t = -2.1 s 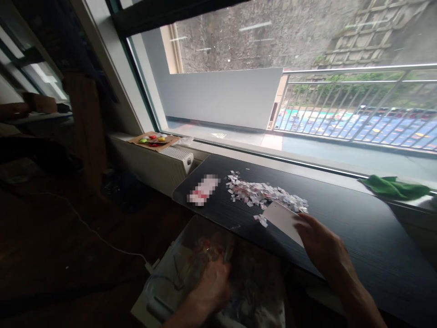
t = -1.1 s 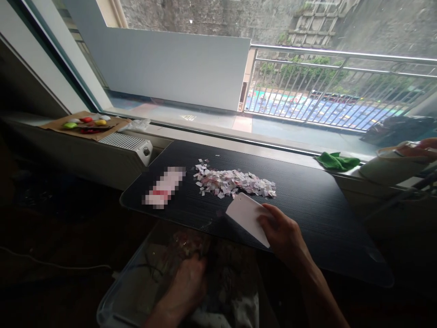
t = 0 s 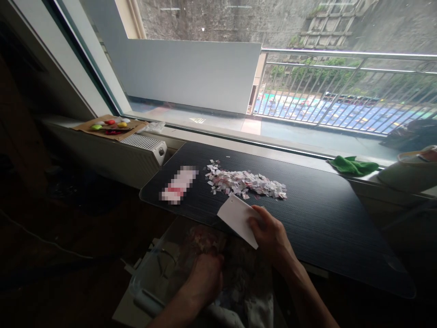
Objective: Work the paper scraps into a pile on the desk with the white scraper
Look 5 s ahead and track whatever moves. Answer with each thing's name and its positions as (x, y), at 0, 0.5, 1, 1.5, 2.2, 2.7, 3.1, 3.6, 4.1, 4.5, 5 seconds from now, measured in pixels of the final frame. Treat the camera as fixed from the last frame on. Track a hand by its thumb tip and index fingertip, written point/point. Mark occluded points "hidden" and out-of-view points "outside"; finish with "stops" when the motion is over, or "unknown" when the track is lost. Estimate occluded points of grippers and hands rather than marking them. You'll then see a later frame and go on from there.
white plastic scraper: (238, 219) (281, 223) (270, 220) (281, 220) (270, 224) (274, 228) (270, 227) (268, 233) (268, 239) (266, 218) (268, 220)
clear plastic bin: (178, 272) (171, 267) (170, 265) (170, 265) (170, 267) (170, 268) (169, 269) (168, 269) (168, 268) (169, 270) (172, 271)
clear bin with cloth and scraps: (249, 282) (243, 286) (243, 284) (242, 286) (242, 286) (242, 287) (240, 287) (238, 283) (237, 283) (239, 286) (242, 285)
left hand: (215, 271)/(220, 268) (208, 269)/(215, 268) (208, 267)/(214, 270) (208, 267)/(213, 270) (207, 268)/(213, 269) (208, 268)/(213, 269) (206, 266)/(212, 263) (204, 262)/(208, 265) (204, 262)/(209, 264) (206, 265)/(211, 265) (208, 266)/(212, 268)
right hand: (251, 220)/(248, 208) (296, 221)/(294, 211) (285, 216)/(281, 210) (295, 218)/(292, 211) (286, 222)/(282, 210) (289, 227)/(285, 216) (285, 226)/(280, 216) (282, 229)/(275, 219) (282, 232)/(275, 222) (280, 217)/(276, 207) (281, 219)/(277, 208)

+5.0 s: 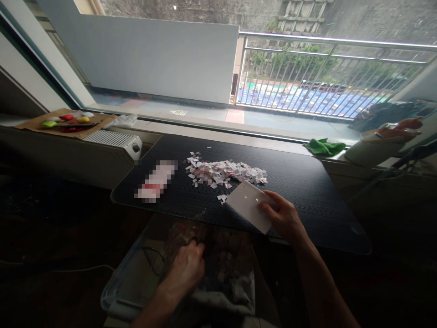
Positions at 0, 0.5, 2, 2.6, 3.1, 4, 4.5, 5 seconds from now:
white plastic scraper: (250, 206) (235, 218) (275, 194) (275, 199) stops
clear plastic bin: (157, 271) (175, 280) (188, 265) (189, 265) (192, 265) (195, 292) stops
clear bin with cloth and scraps: (229, 271) (258, 309) (267, 289) (263, 286) (266, 281) (263, 286) (270, 304) (270, 304)
left hand: (195, 259)/(201, 260) (218, 275)/(226, 267) (231, 256)/(232, 243) (225, 266)/(234, 245) (227, 260)/(231, 252) (193, 223)/(198, 215) (191, 188)/(196, 187) (194, 191)/(197, 189)
right hand: (261, 203)/(258, 194) (252, 212)/(246, 200) (299, 196)/(297, 188) (276, 264)/(264, 245) (277, 260)/(268, 252) (278, 253)/(273, 254) (277, 204)/(290, 192) (277, 203)/(292, 190)

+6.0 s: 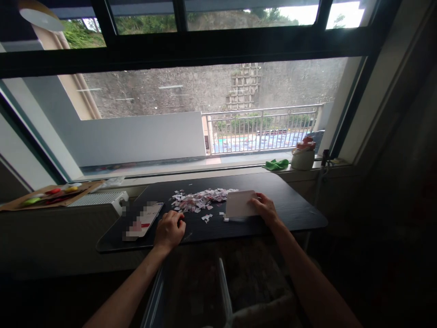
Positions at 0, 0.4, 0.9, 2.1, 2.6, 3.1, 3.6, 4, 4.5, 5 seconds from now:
white plastic scraper: (240, 205) (239, 209) (237, 209) (238, 214) (238, 202) (237, 205) (225, 205) (226, 208) (235, 206) (231, 205)
right hand: (251, 199)/(250, 195) (249, 202)/(247, 198) (246, 202)/(245, 199) (247, 204)/(244, 200) (249, 200)/(247, 194) (248, 202)/(246, 196) (235, 203)/(234, 196) (237, 204)/(234, 198) (248, 201)/(244, 196) (245, 204)/(240, 194)

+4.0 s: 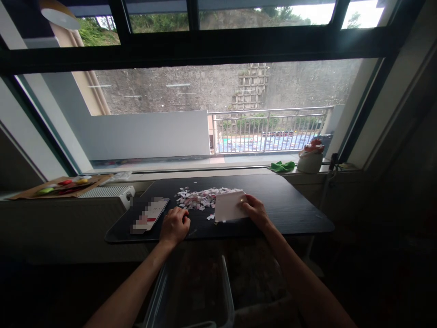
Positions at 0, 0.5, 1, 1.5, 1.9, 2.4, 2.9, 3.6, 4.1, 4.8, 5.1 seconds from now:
white plastic scraper: (230, 207) (240, 206) (235, 204) (236, 211) (237, 214) (232, 204) (233, 206) (231, 205) (240, 210) stops
right hand: (242, 204)/(239, 198) (252, 201)/(249, 196) (250, 204)/(245, 194) (250, 204)/(243, 195) (249, 204)/(243, 197) (245, 203)/(242, 195) (245, 202)/(242, 197) (245, 202)/(242, 198) (255, 201)/(249, 198) stops

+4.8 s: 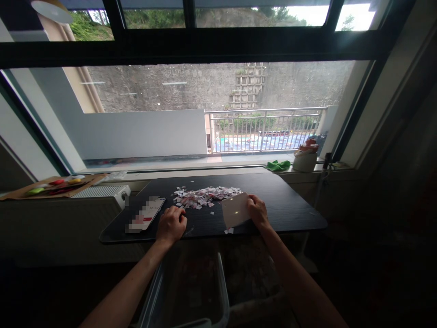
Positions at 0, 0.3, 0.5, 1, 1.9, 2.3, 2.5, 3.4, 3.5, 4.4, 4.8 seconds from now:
white plastic scraper: (236, 210) (236, 211) (230, 208) (234, 214) (237, 211) (238, 215) (244, 208) (240, 205) (239, 202) (223, 213) (221, 216)
right hand: (250, 200)/(243, 197) (250, 199)/(243, 198) (245, 200)/(240, 195) (247, 201)/(239, 200) (253, 200)/(246, 198) (253, 200)/(246, 200) (258, 199)/(254, 196) (254, 198)/(252, 195) (253, 199)/(252, 193) (234, 211)/(232, 205) (232, 213)/(229, 207)

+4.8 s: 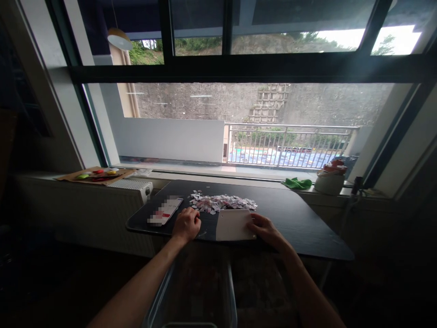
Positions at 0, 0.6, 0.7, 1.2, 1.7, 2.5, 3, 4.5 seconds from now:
white plastic scraper: (234, 225) (266, 205) (273, 206) (265, 206) (259, 211) (262, 215) (260, 218) (264, 213)
left hand: (196, 219)/(199, 219) (196, 219)/(199, 219) (196, 218)/(199, 219) (198, 217)/(199, 218) (198, 216)/(200, 218) (198, 216)/(199, 217) (198, 216)/(199, 217) (233, 222)/(239, 219)
right hand: (247, 224)/(243, 218) (275, 208)/(274, 207) (282, 207)/(281, 207) (275, 209)/(273, 207) (272, 213)/(270, 209) (277, 214)/(271, 210) (275, 215)/(269, 211) (280, 214)/(274, 210)

